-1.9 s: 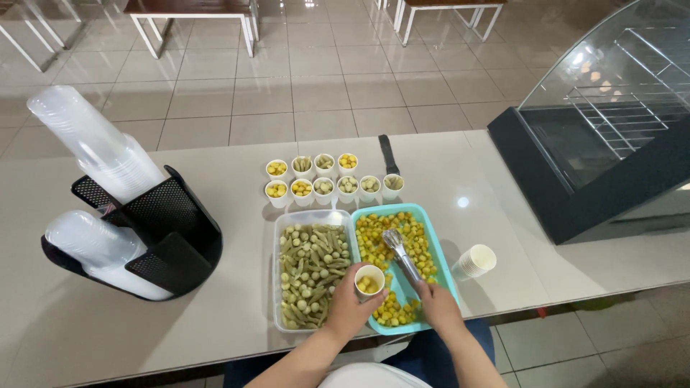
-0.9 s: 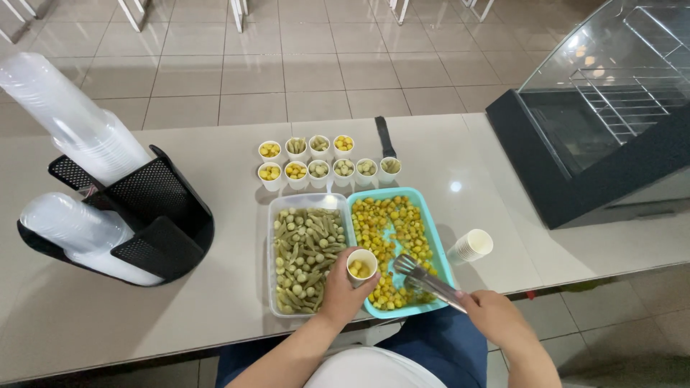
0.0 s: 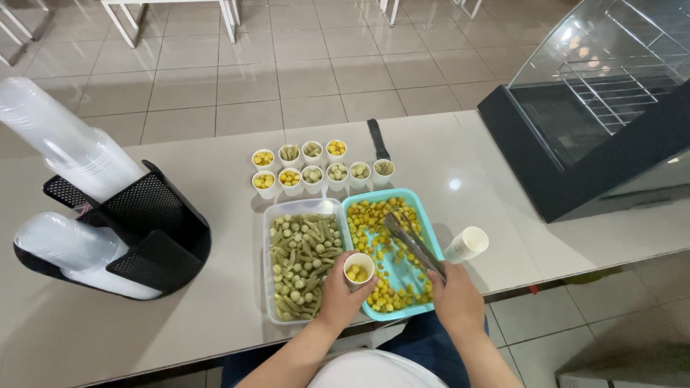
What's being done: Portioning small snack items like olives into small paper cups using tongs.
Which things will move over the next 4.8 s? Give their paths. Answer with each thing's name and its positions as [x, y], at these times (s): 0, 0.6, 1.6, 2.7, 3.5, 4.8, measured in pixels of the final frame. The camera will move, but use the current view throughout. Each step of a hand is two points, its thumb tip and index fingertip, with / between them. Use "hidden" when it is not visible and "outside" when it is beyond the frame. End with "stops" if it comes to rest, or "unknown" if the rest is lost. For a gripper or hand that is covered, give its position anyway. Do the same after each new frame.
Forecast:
metal tongs: [415, 247] [434, 282] [404, 256] [422, 255] [418, 259] [410, 237]
right hand: [432, 272]/[442, 264] [460, 289]/[467, 306] [422, 279]/[430, 267] [440, 278]/[445, 268] [453, 286]/[453, 276] [423, 264]/[430, 253]

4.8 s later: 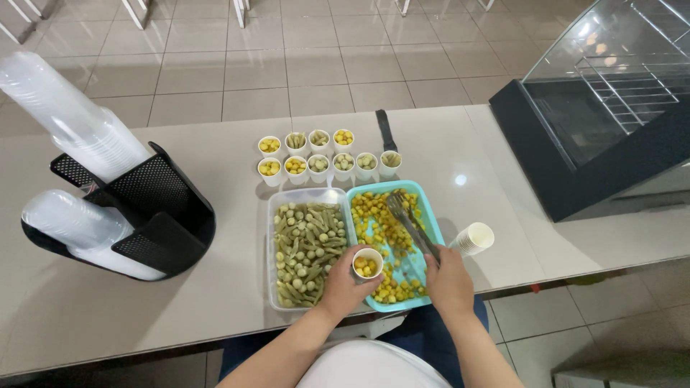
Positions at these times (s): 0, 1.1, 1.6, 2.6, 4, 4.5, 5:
metal tongs: [415, 230] [397, 266] [414, 240] [407, 248] [411, 246] [420, 245] [429, 241]
right hand: [428, 257]/[435, 247] [417, 284]/[416, 298] [430, 268]/[436, 262] [426, 269]/[424, 277] [427, 271]/[440, 258] [432, 271]/[442, 261] [444, 268]/[453, 257]

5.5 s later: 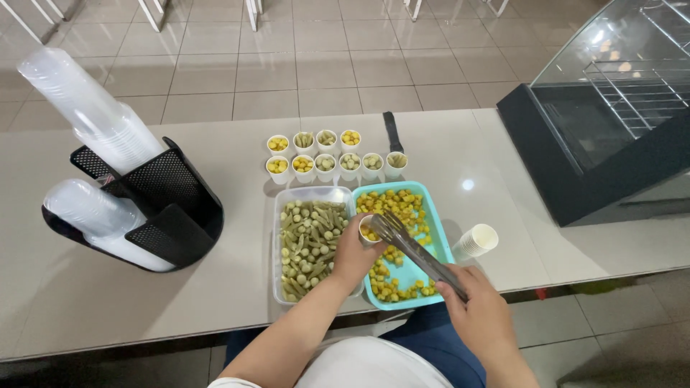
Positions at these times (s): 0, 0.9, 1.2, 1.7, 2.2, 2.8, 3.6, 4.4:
small white paper cup with yellow snacks: [371, 230] [365, 255] [365, 259] stops
metal tongs: [419, 254] [445, 255] [415, 262] [390, 239] [426, 235] [442, 255] [410, 232] [420, 266]
left hand: [386, 243]/[371, 215] [382, 267]/[370, 238] [380, 271]/[368, 244] stops
right hand: [439, 283]/[446, 267] [466, 273]/[469, 283] [439, 275]/[443, 288] [403, 259]/[403, 267] [441, 263]/[453, 251] [464, 270]/[472, 287] [425, 254]/[433, 248] [447, 278]/[453, 291]

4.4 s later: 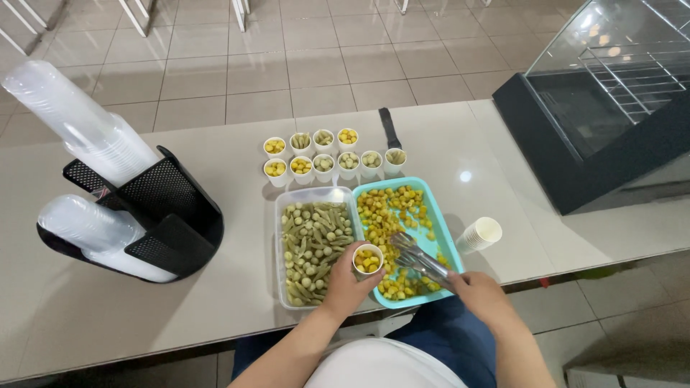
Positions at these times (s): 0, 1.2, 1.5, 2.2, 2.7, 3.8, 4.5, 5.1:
small white paper cup with yellow snacks: [368, 261] [365, 260] [365, 261] [360, 258] [359, 257] [380, 218] [372, 239] [368, 253]
metal tongs: [423, 262] [426, 226] [423, 234] [425, 242] [427, 236] [428, 238] [437, 237] [404, 246]
left hand: [384, 271]/[370, 245] [382, 271]/[368, 246] [382, 271]/[368, 245] [377, 266]/[361, 242] [377, 265]/[362, 242] [396, 228]/[379, 205] [390, 249]/[372, 223] [383, 263]/[365, 238]
right hand: [450, 272]/[456, 285] [441, 255]/[455, 245] [437, 258]/[450, 248] [438, 268]/[449, 261] [444, 262]/[452, 254] [452, 270]/[459, 256] [460, 264]/[464, 262] [423, 262]/[423, 273]

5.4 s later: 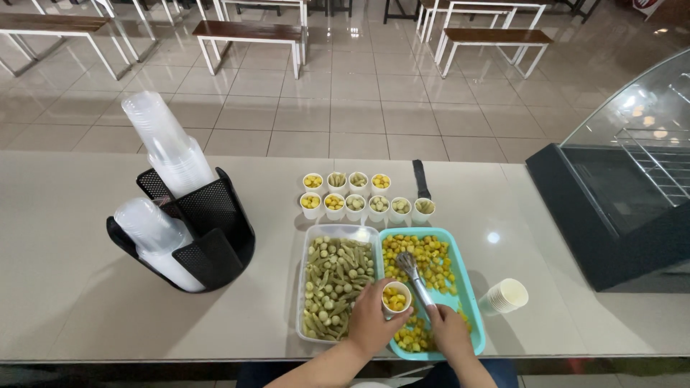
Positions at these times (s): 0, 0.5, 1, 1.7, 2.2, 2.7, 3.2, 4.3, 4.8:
metal tongs: [417, 285] [448, 289] [468, 311] [439, 274] [442, 289] [436, 313] [417, 295] [444, 286] [459, 288]
right hand: [430, 307]/[433, 309] [462, 317]/[471, 308] [494, 328]/[497, 346] [450, 299]/[454, 302] [458, 320]/[471, 310] [464, 333]/[467, 343] [434, 321]/[429, 328] [454, 315]/[465, 307] [475, 317]/[483, 310]

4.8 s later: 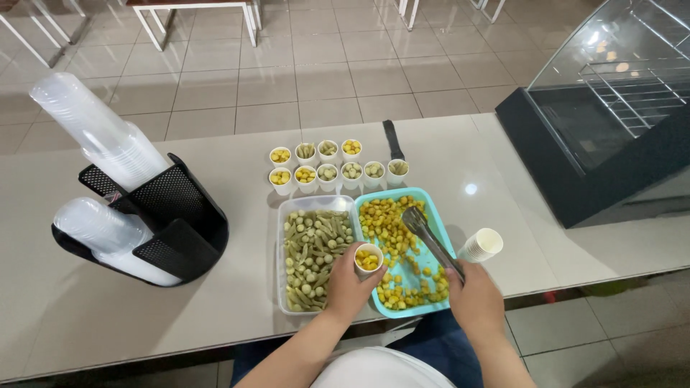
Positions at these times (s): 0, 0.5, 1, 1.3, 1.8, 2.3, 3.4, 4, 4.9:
small white paper cup with yellow snacks: [368, 260] [377, 236] [372, 246] [370, 253] stops
metal tongs: [433, 244] [421, 255] [441, 251] [433, 259] [399, 238] [429, 238] [409, 279] [441, 242] [416, 247]
left hand: [385, 269]/[367, 246] [395, 248]/[376, 221] [390, 257]/[374, 232] [386, 262]/[371, 241] stops
right hand: [451, 269]/[458, 262] [444, 283]/[449, 270] [463, 274]/[466, 274] [458, 274]/[461, 286] [414, 257]/[416, 262] [446, 266]/[454, 252] [429, 287]/[432, 298] [460, 264]/[468, 259] [433, 271]/[441, 259]

